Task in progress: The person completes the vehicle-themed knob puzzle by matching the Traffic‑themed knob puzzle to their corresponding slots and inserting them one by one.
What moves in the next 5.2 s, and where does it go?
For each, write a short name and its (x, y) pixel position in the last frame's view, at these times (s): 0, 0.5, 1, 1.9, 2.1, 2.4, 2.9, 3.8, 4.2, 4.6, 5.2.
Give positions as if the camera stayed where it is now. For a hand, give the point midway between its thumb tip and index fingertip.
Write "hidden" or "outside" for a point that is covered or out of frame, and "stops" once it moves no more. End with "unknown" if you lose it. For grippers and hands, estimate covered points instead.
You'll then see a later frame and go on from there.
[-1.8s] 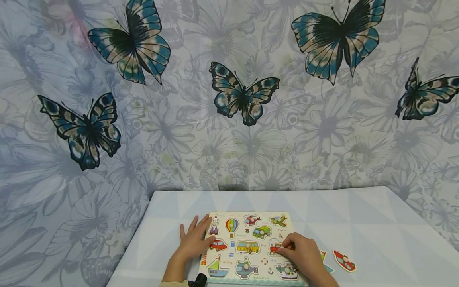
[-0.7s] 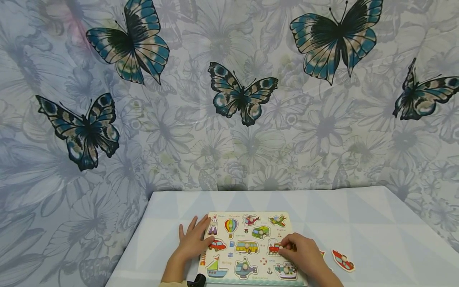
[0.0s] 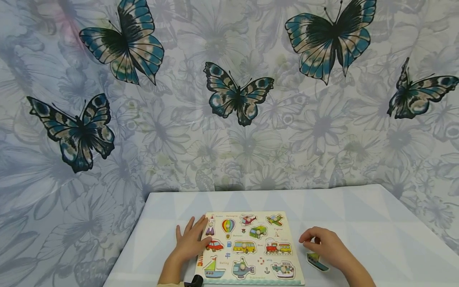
sailboat puzzle piece: (317, 261) (317, 261) (317, 260) (317, 261) (317, 261) (312, 257) (296, 255) (265, 261) (250, 264) (235, 266) (214, 268)
right hand: (302, 246) (315, 262) (316, 262) (317, 263) (316, 262) (311, 259) (296, 258) (265, 261) (251, 264) (233, 265) (214, 270)

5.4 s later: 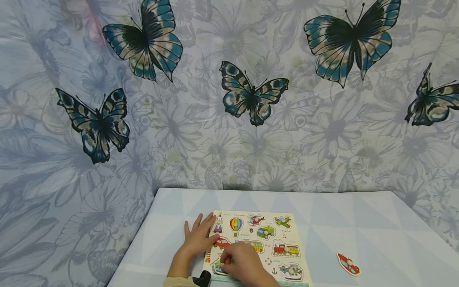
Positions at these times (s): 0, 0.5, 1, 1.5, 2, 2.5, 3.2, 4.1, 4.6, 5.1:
right hand: (220, 269) (217, 270) (217, 270) (219, 268) (247, 258) (277, 260) (328, 255) (345, 263) stops

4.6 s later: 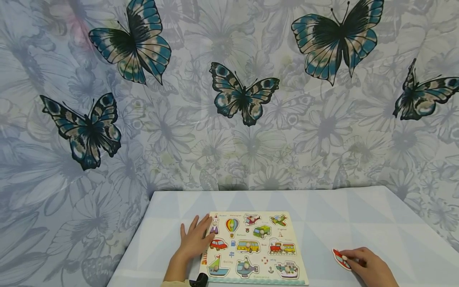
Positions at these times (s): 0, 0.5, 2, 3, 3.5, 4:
red car puzzle piece: (342, 259) (340, 259) (284, 246) (231, 241) (218, 244) (216, 243)
right hand: (342, 258) (340, 260) (285, 250) (231, 243) (219, 246) (217, 248)

